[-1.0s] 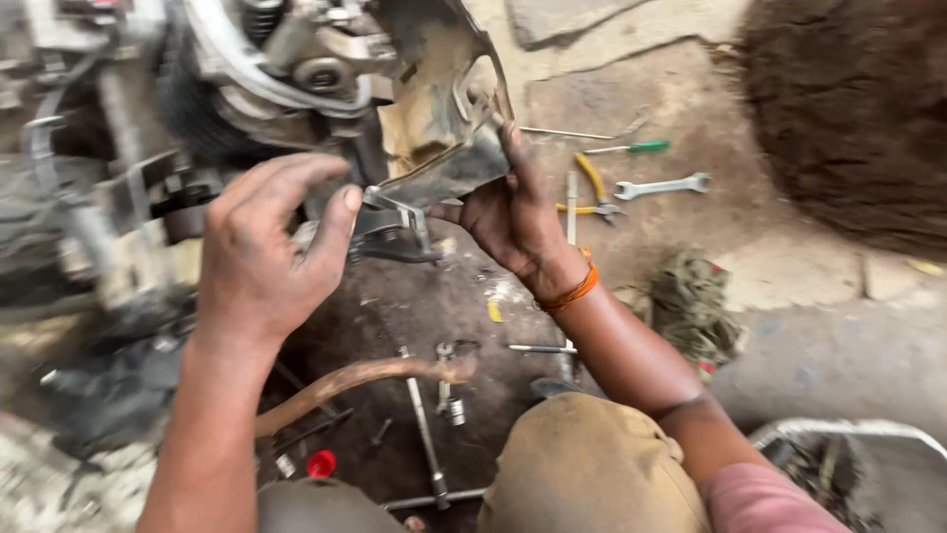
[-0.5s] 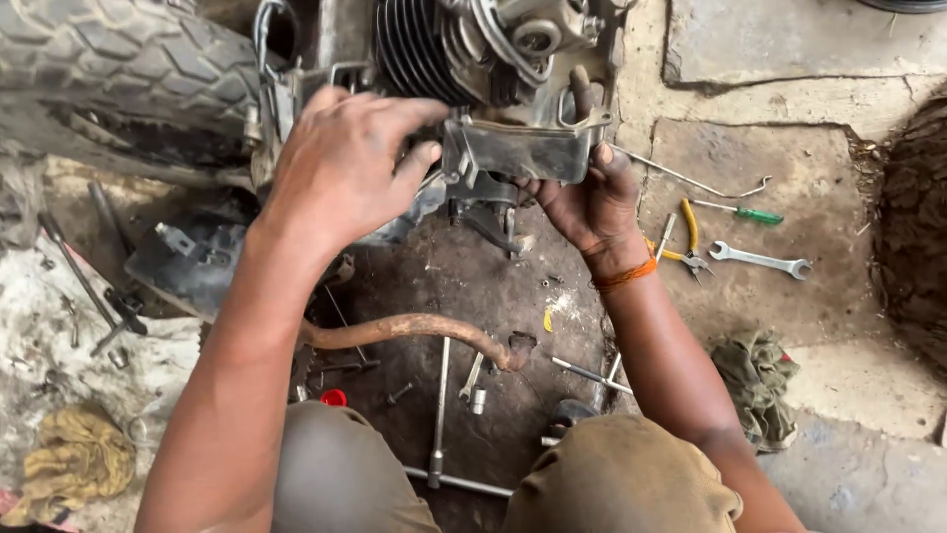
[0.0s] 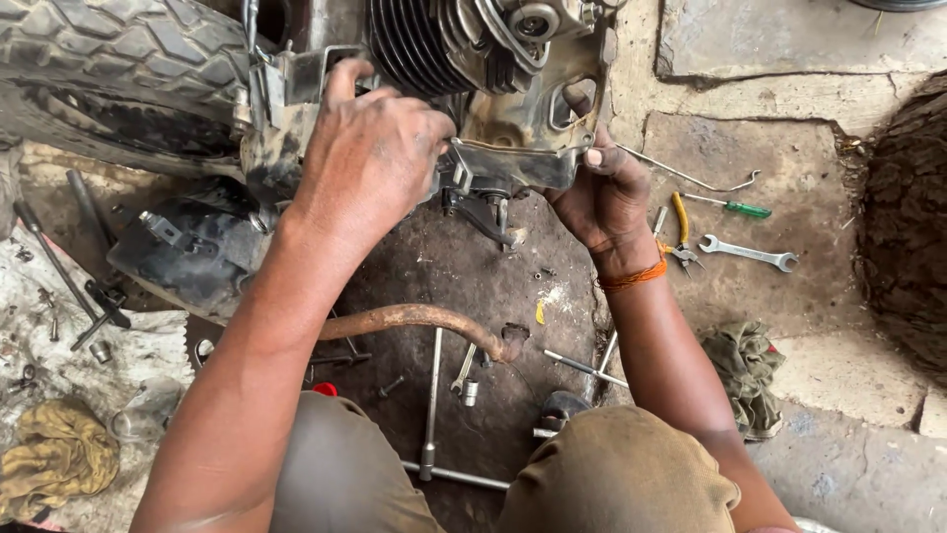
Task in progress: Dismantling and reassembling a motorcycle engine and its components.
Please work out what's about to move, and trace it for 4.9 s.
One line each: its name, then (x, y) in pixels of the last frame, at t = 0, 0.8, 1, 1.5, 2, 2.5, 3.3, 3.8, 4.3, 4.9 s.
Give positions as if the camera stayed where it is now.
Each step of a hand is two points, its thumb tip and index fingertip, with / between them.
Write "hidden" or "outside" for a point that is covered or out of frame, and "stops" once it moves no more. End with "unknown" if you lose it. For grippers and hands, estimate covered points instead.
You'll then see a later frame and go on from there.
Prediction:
dusty grey engine shroud with round port: (533, 126) (558, 116) (556, 115) (567, 116) (647, 119) (633, 73) (666, 132) (638, 223) (677, 170) (765, 282)
left hand: (431, 136)/(434, 140) (436, 167)/(444, 176) (451, 157)/(460, 152) (475, 169)/(473, 160) (521, 185)/(529, 158) (518, 206)/(523, 178) (617, 154)/(612, 151) (632, 180)/(603, 203) (615, 232)/(606, 218) (549, 115)/(551, 95)
right hand: (592, 153)/(561, 87) (623, 110)/(556, 90) (623, 109)/(556, 91) (628, 114)/(565, 91) (640, 203)/(677, 100) (603, 188)/(682, 85) (811, 202)/(826, 178) (749, 188)/(773, 157) (750, 238)/(749, 174) (822, 239)/(825, 227)

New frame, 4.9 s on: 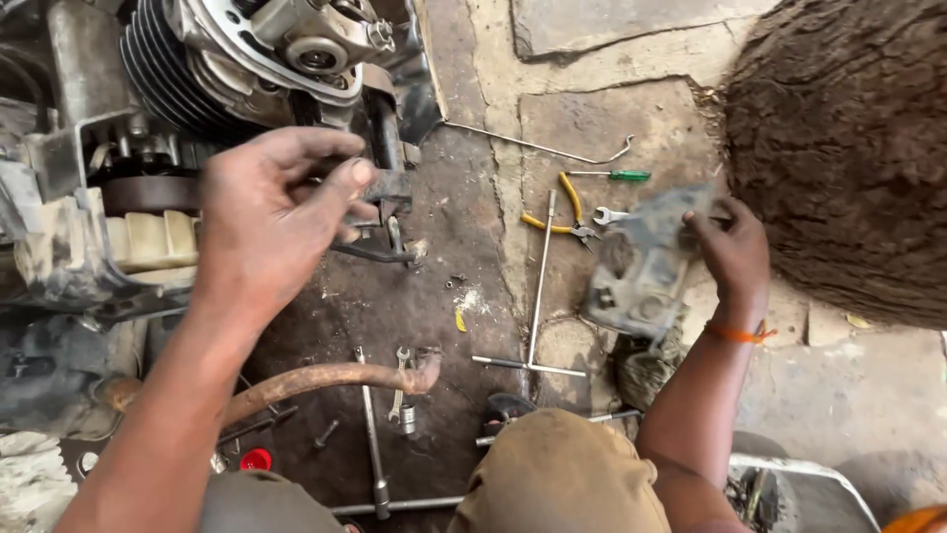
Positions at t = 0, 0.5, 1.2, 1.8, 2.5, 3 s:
dusty grey engine shroud with round port: (651, 259) (667, 275) stops
dusty dark engine shroud with ribbed interior: (413, 77) (391, 44) (394, 41) (209, 214) (211, 234) (239, 220)
left hand: (360, 172)/(360, 146) (211, 190)/(200, 166) (134, 154)/(85, 112) (194, 194)/(138, 156) (249, 266)/(217, 230) (237, 269)/(221, 255)
right hand: (689, 210)/(691, 196) (391, 61)/(418, 55) (512, 78)/(479, 69) (399, 80)/(362, 78) (387, 83)/(342, 71) (392, 110)/(348, 104)

